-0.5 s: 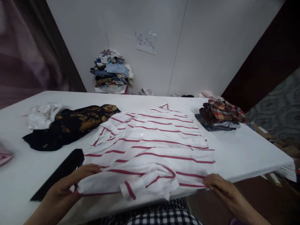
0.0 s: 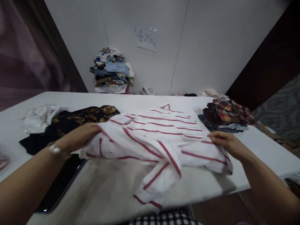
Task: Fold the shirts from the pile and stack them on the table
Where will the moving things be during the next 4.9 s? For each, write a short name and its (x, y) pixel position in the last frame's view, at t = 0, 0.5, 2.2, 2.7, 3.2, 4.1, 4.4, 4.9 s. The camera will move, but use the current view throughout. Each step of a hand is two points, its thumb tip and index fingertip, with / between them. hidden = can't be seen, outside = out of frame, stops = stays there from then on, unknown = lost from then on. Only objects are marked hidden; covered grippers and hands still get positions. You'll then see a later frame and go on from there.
white shirt with red stripes: (155, 142) (153, 136) (157, 137) (156, 136) (161, 137) (164, 145) (164, 145) (154, 145)
left hand: (108, 128)/(111, 134) (123, 128)/(116, 134) (111, 130)/(113, 130) (106, 138)/(111, 134) (106, 138)/(110, 131) (99, 164)/(104, 154) (105, 163)/(106, 166) (125, 115)/(124, 115)
right hand: (209, 140)/(208, 140) (180, 139)/(177, 136) (208, 137)/(205, 133) (204, 140)/(203, 136) (207, 139)/(208, 133) (211, 164)/(203, 157) (191, 169)/(185, 157) (192, 141)/(188, 138)

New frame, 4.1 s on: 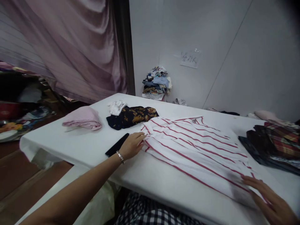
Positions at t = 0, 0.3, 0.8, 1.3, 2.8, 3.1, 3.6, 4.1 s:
white shirt with red stripes: (193, 149) (193, 150) (182, 148) (178, 145) (184, 149) (188, 151) (196, 152) (196, 145)
left hand: (143, 143)/(147, 138) (146, 145)/(145, 148) (163, 115)/(162, 115) (165, 117)/(164, 118) (157, 124)/(159, 126) (155, 133)/(154, 135) (160, 139)/(162, 140) (163, 138)/(162, 138)
right hand: (249, 193)/(239, 182) (220, 187)/(213, 172) (226, 157)/(220, 153) (202, 121)/(202, 120) (231, 160)/(223, 157) (238, 164)/(225, 158) (160, 161)/(169, 136) (184, 144)/(183, 137)

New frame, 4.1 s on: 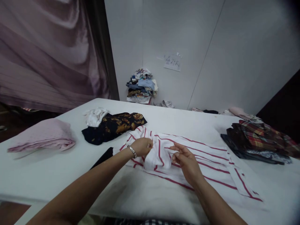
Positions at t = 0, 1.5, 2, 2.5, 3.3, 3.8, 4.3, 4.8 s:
white shirt with red stripes: (187, 153) (189, 165) (186, 162) (177, 161) (176, 157) (176, 162) (180, 160) (177, 159)
left hand: (152, 149)/(152, 150) (176, 152)/(173, 155) (142, 143)/(151, 138) (143, 135)/(144, 136) (151, 127)/(144, 128) (152, 131)/(148, 132) (150, 126)/(146, 128) (169, 149)/(167, 149)
right hand: (175, 155)/(174, 147) (169, 171)/(179, 150) (192, 174)/(186, 157) unknown

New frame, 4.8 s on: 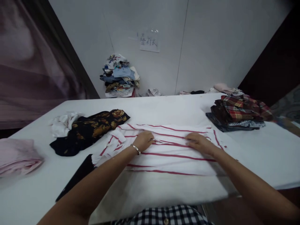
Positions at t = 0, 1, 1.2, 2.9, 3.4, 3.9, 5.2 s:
white shirt with red stripes: (164, 149) (158, 146) (151, 146) (136, 151) (140, 147) (153, 150) (167, 152)
left hand: (155, 141)/(153, 141) (159, 152)/(161, 143) (168, 157)/(170, 148) unknown
right hand: (190, 142)/(186, 139) (221, 136)/(224, 137) (214, 139)/(219, 140) (154, 137)/(156, 129) (160, 143)/(164, 143) (177, 144)/(179, 142) (164, 130)/(162, 131)

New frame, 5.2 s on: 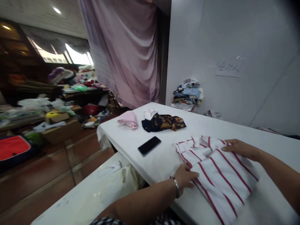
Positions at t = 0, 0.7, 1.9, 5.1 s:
white shirt with red stripes: (218, 172) (225, 162) (224, 185) outside
left hand: (200, 175)/(193, 168) (212, 151)/(206, 146) (205, 175)/(202, 176) (199, 179)/(198, 177)
right hand: (223, 149)/(219, 149) (243, 146)/(237, 141) (268, 199)/(264, 201) unknown

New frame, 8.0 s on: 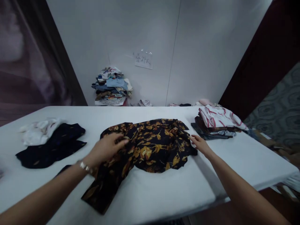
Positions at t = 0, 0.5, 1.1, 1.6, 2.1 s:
black shirt with gold flowers: (145, 147) (148, 147) (155, 149) (155, 147) (149, 156)
left hand: (125, 140)/(123, 136) (108, 161)/(110, 160) (91, 87)/(99, 97) (122, 173)/(128, 167) (88, 182)/(100, 172)
right hand: (191, 135)/(190, 135) (192, 141)/(192, 140) (207, 146)/(206, 142) (193, 165)/(186, 160) (189, 175)/(181, 174)

